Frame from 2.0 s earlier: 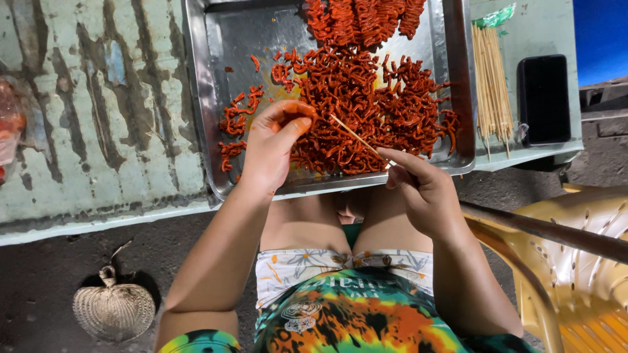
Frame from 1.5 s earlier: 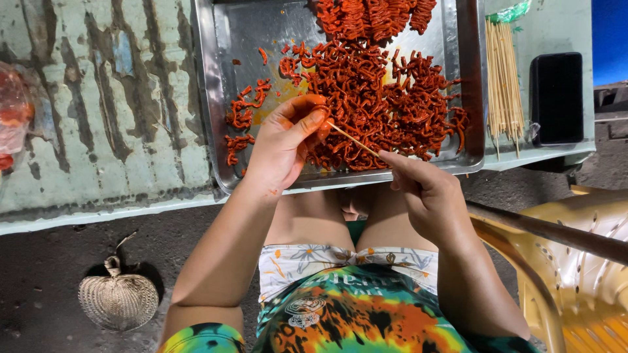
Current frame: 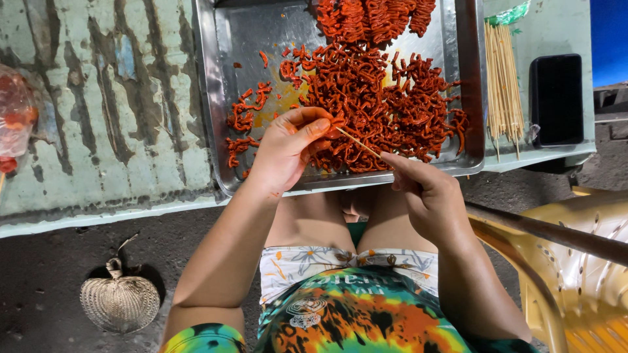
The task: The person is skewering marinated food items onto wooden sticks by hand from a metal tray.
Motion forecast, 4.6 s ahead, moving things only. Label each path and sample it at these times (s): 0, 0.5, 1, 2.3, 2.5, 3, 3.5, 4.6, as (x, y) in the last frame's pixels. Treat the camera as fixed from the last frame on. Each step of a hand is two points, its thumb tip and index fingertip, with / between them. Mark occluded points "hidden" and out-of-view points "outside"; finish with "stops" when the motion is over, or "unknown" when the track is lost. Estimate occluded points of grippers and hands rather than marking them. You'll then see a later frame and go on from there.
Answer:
wooden skewer: (361, 145) (367, 142) (366, 144) (364, 154) (362, 146) (396, 126) (402, 131) (365, 143)
red marinated intestine strand: (334, 126) (337, 119) (337, 118) (344, 135) (367, 149) (402, 139) (408, 144) hidden
left hand: (322, 122)/(326, 116) (325, 129)/(334, 117) (318, 117)/(321, 109) (340, 133)/(341, 126) (363, 150)/(365, 146) (327, 118)/(327, 106) (340, 134)/(341, 124) (326, 121)/(325, 104)
right hand: (406, 182)/(387, 155) (405, 181)/(387, 151) (406, 182)/(387, 154) (384, 179)/(381, 169) (384, 175)/(380, 168) (408, 156)/(405, 147) (417, 163)/(414, 153) (402, 180)/(396, 165)

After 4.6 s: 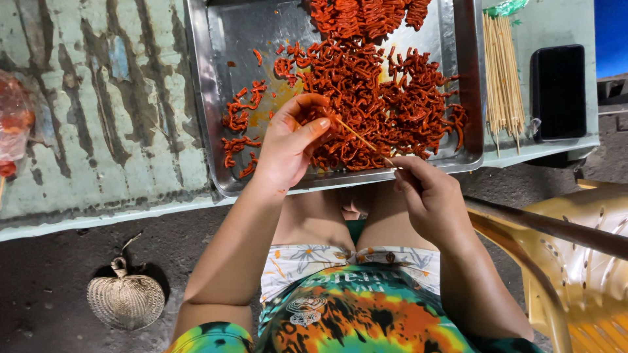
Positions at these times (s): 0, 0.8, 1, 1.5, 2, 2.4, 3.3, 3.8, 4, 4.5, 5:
wooden skewer: (363, 140) (362, 143) (363, 144) (363, 141) (364, 145) (364, 141) (409, 116) (448, 110) (457, 109) (437, 108) (408, 120)
red marinated intestine strand: (330, 119) (330, 116) (332, 121) (340, 121) (353, 130) (367, 141) hidden hidden hidden hidden hidden
left hand: (322, 119)/(321, 102) (330, 126)/(325, 109) (330, 127)/(329, 112) (326, 124)/(327, 116) (343, 134)/(347, 126) (359, 142)/(360, 129) (343, 85)/(323, 59) (404, 87)/(389, 63) (411, 55)/(409, 22) (305, 140)/(316, 124) (306, 110)/(302, 106)
right hand: (401, 177)/(395, 162) (400, 180)/(394, 162) (402, 181)/(394, 161) (402, 180)/(394, 161) (392, 174)/(387, 162) (385, 169)/(381, 159) (419, 150)/(414, 136) (452, 150)/(449, 135) (459, 151)/(454, 137) (444, 153)/(440, 140) (420, 158)/(415, 147)

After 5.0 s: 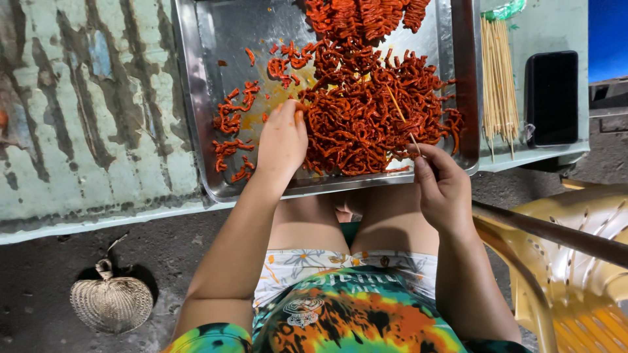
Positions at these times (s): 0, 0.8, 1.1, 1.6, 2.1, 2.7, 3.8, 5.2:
wooden skewer: (404, 121) (375, 127) (346, 140) (344, 141) (347, 142) (352, 139) (362, 135) (351, 141)
red marinated intestine strand: hidden (308, 109) (304, 118) (309, 119) (311, 119) (315, 126) hidden hidden
left hand: (302, 110)/(299, 106) (292, 109)/(294, 96) (287, 113)/(291, 103) (299, 115)/(295, 95) (306, 121)/(302, 101) (302, 120)/(305, 111) (303, 131)/(310, 118) (298, 116)/(304, 107)
right hand: (416, 159)/(411, 148) (402, 169)/(393, 148) (401, 184)/(381, 153) (397, 182)/(379, 155) (400, 182)/(381, 156) (395, 173)/(385, 152) (400, 173)/(390, 151) (391, 172)/(384, 155)

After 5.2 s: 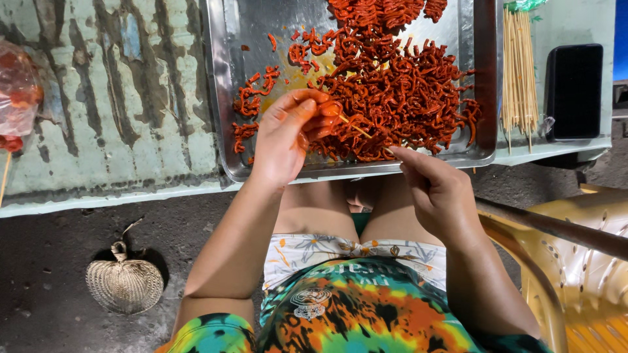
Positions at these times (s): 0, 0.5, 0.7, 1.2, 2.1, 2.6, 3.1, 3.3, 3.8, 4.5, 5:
wooden skewer: (366, 134) (366, 134) (367, 134) (368, 134) (360, 140) (409, 121) (402, 120) (387, 124) (392, 126) (423, 119) (430, 115)
red marinated intestine strand: (332, 114) (339, 118) (344, 120) (359, 128) (358, 131) hidden hidden hidden hidden hidden hidden
left hand: (314, 107)/(319, 98) (326, 115)/(326, 104) (334, 120)/(335, 108) (352, 128)/(353, 120) (356, 140)/(350, 116) (333, 75)/(330, 67) (328, 75)/(332, 67) (330, 92)/(334, 87) (317, 119)/(319, 103) (328, 107)/(337, 82) (343, 111)/(368, 97)
right hand: (405, 168)/(399, 150) (409, 169)/(400, 149) (407, 168)/(400, 149) (406, 169)/(399, 148) (386, 166)/(384, 153) (431, 160)/(430, 147) (428, 160)/(424, 147) (418, 163)/(414, 148) (423, 165)/(419, 152) (443, 157)/(440, 144) (448, 153)/(445, 139)

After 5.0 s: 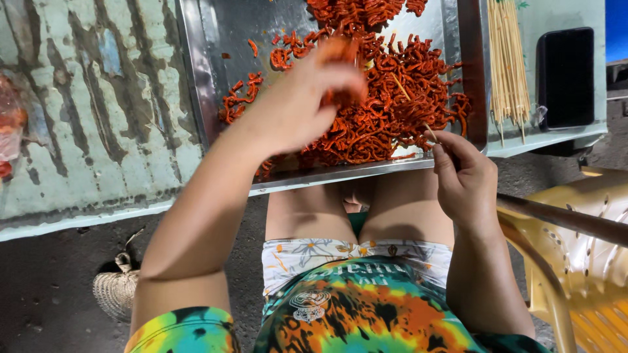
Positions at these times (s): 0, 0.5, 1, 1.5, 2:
wooden skewer: (414, 108) (393, 114) (404, 113) (369, 123) (364, 134)
red marinated intestine strand: hidden hidden (328, 83) (326, 103) (325, 106)
left hand: (325, 109)/(348, 93) (301, 110)/(302, 100) (323, 85)/(322, 75) (308, 92)/(311, 80) (318, 107)/(316, 88)
right hand: (434, 146)/(430, 132) (419, 150)/(415, 136) (428, 149)/(421, 135) (418, 173)/(404, 145) (409, 174)/(399, 151)

